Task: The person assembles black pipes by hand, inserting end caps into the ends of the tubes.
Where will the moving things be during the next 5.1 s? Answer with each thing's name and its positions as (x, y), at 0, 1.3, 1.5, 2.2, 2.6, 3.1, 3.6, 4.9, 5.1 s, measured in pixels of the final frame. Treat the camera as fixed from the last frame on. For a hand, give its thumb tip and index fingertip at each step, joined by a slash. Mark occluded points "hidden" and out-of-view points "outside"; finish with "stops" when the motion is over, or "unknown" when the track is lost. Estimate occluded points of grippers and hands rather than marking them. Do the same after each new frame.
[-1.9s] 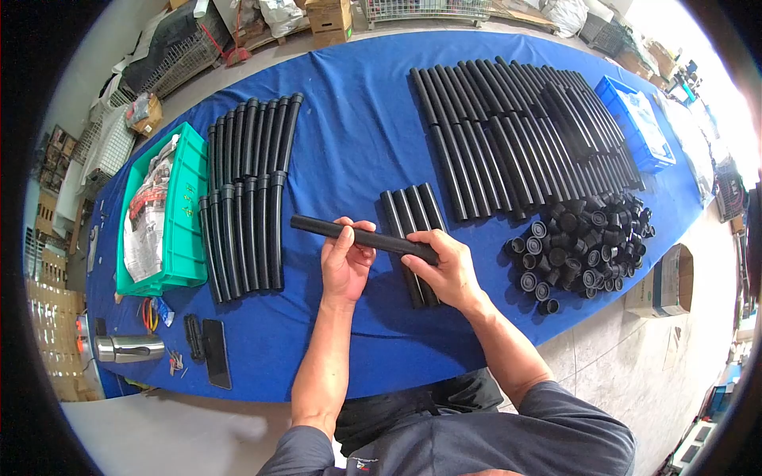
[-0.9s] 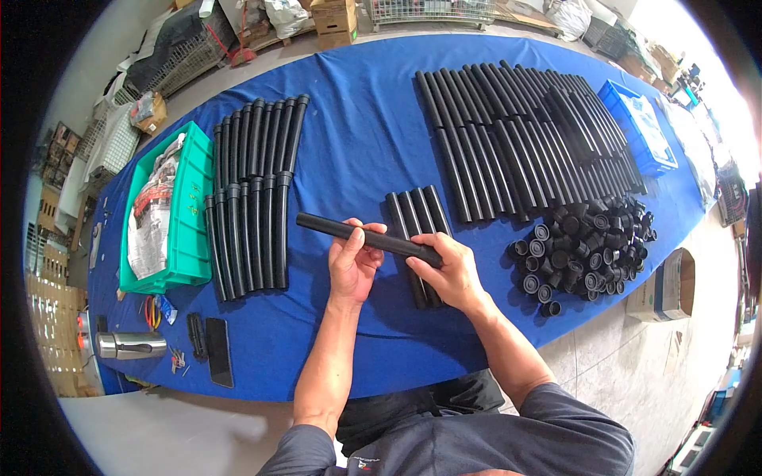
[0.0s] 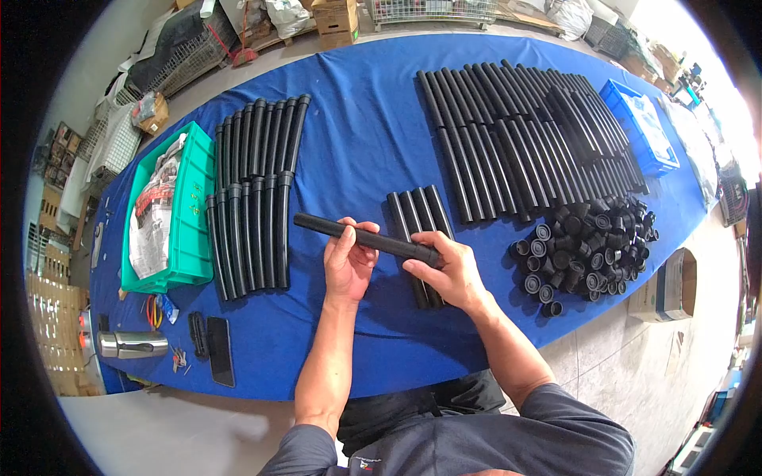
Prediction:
black pipe with end cap: (368, 239) (370, 239) (370, 239) (373, 238) (373, 239) (388, 243) (393, 264) (310, 131) (310, 129)
left hand: (347, 227)/(353, 221) (348, 227)/(354, 220) (349, 228)/(354, 220) (351, 229)/(359, 219) (352, 231)/(356, 219) (291, 236)/(297, 231) (370, 284)/(370, 261) (315, 132)/(306, 124) (315, 132)/(307, 124)
right hand: (410, 269)/(416, 245) (410, 264)/(419, 238) (409, 263)/(419, 235) (412, 259)/(423, 234) (414, 256)/(420, 235) (441, 235)/(441, 231) (432, 245)/(432, 217) (434, 250)/(426, 224) (437, 246)/(430, 224)

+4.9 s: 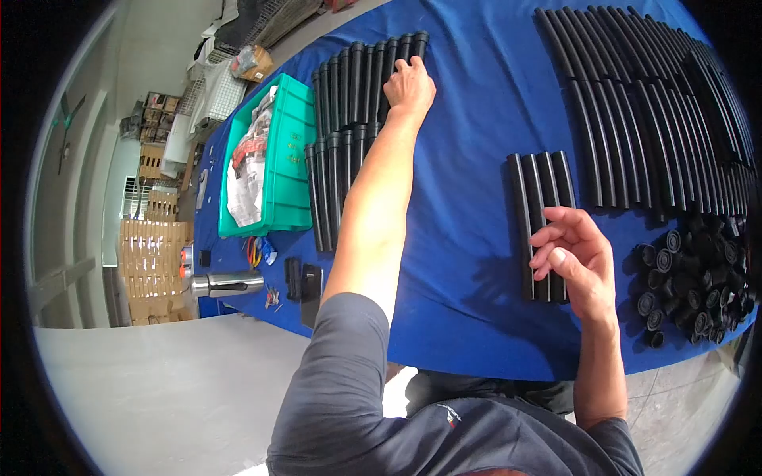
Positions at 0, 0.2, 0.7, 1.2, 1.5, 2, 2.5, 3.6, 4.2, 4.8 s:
black pipe: (523, 226) (523, 226) (523, 226) (491, 232) stops
left hand: (423, 74)/(411, 66) (422, 75)/(412, 66) (520, 175)/(511, 138) (508, 213)/(481, 185) stops
right hand: (550, 251)/(547, 209) (554, 246)/(551, 211) (558, 248)/(565, 237) (563, 246)/(573, 232) (585, 277)/(618, 234) (735, 272)/(734, 238) (741, 261)/(745, 237) (683, 310)/(692, 282) (685, 303)/(702, 277) (639, 260)/(648, 230)

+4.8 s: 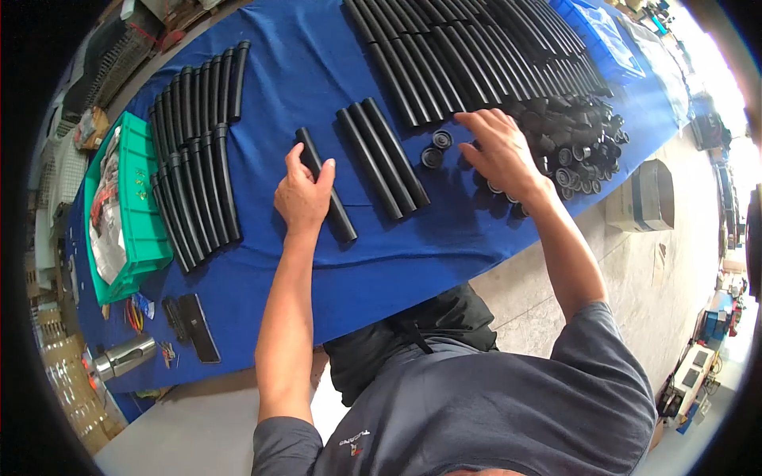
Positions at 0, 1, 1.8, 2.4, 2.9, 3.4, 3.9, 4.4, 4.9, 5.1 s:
black pipe: (326, 184) (289, 277) (293, 272) (266, 281) (283, 282) (266, 256) (272, 253) (242, 279) stops
black end cap: (432, 157) (432, 157) (432, 157) (432, 157) (432, 157) (432, 157) (431, 160) (320, 206) (298, 236) (299, 235)
left hand: (329, 162)/(300, 147) (264, 273)/(266, 279) (294, 288)/(282, 273) (247, 285)/(253, 273) (254, 289)/(279, 276) (248, 266)/(259, 242) (276, 252)/(285, 235) (253, 268)/(256, 252) (245, 270)/(251, 254) (246, 268)/(250, 253)
right hand: (466, 144)/(463, 117) (308, 290)/(279, 271) (313, 285)/(289, 270) (311, 291)/(277, 260) (312, 286)/(281, 267) (327, 265)/(314, 216) (443, 171)/(429, 147) (323, 223)/(311, 185) (299, 249)/(285, 231) (300, 250)/(286, 229)

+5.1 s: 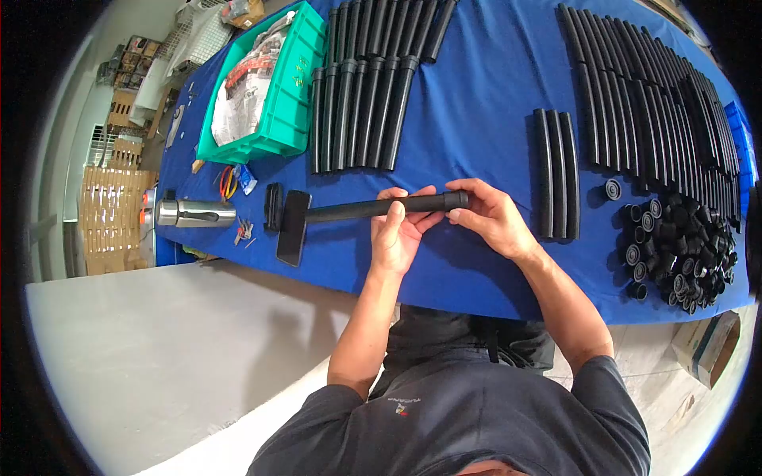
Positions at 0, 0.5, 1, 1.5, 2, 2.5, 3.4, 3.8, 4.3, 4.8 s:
black pipe: (383, 207) (380, 208) (388, 205) (402, 199) (401, 201) (402, 202) stops
black end cap: (456, 200) (454, 206) (466, 210) (474, 204) (470, 209) (470, 209) (464, 215) (469, 211) (467, 212) (462, 216)
left hand: (393, 202)/(403, 191) (399, 203)/(407, 193) (409, 207)/(419, 188) (390, 197)/(398, 182) (392, 198)/(398, 187) (395, 199)/(397, 187) stops
right hand: (453, 214)/(448, 188) (451, 219)/(449, 194) (448, 221)/(450, 201) (456, 214)/(458, 195) (453, 221)/(457, 201) (453, 221)/(458, 198) (454, 228)/(457, 209) (451, 227)/(459, 200) (448, 223)/(455, 208) (449, 230)/(454, 208)

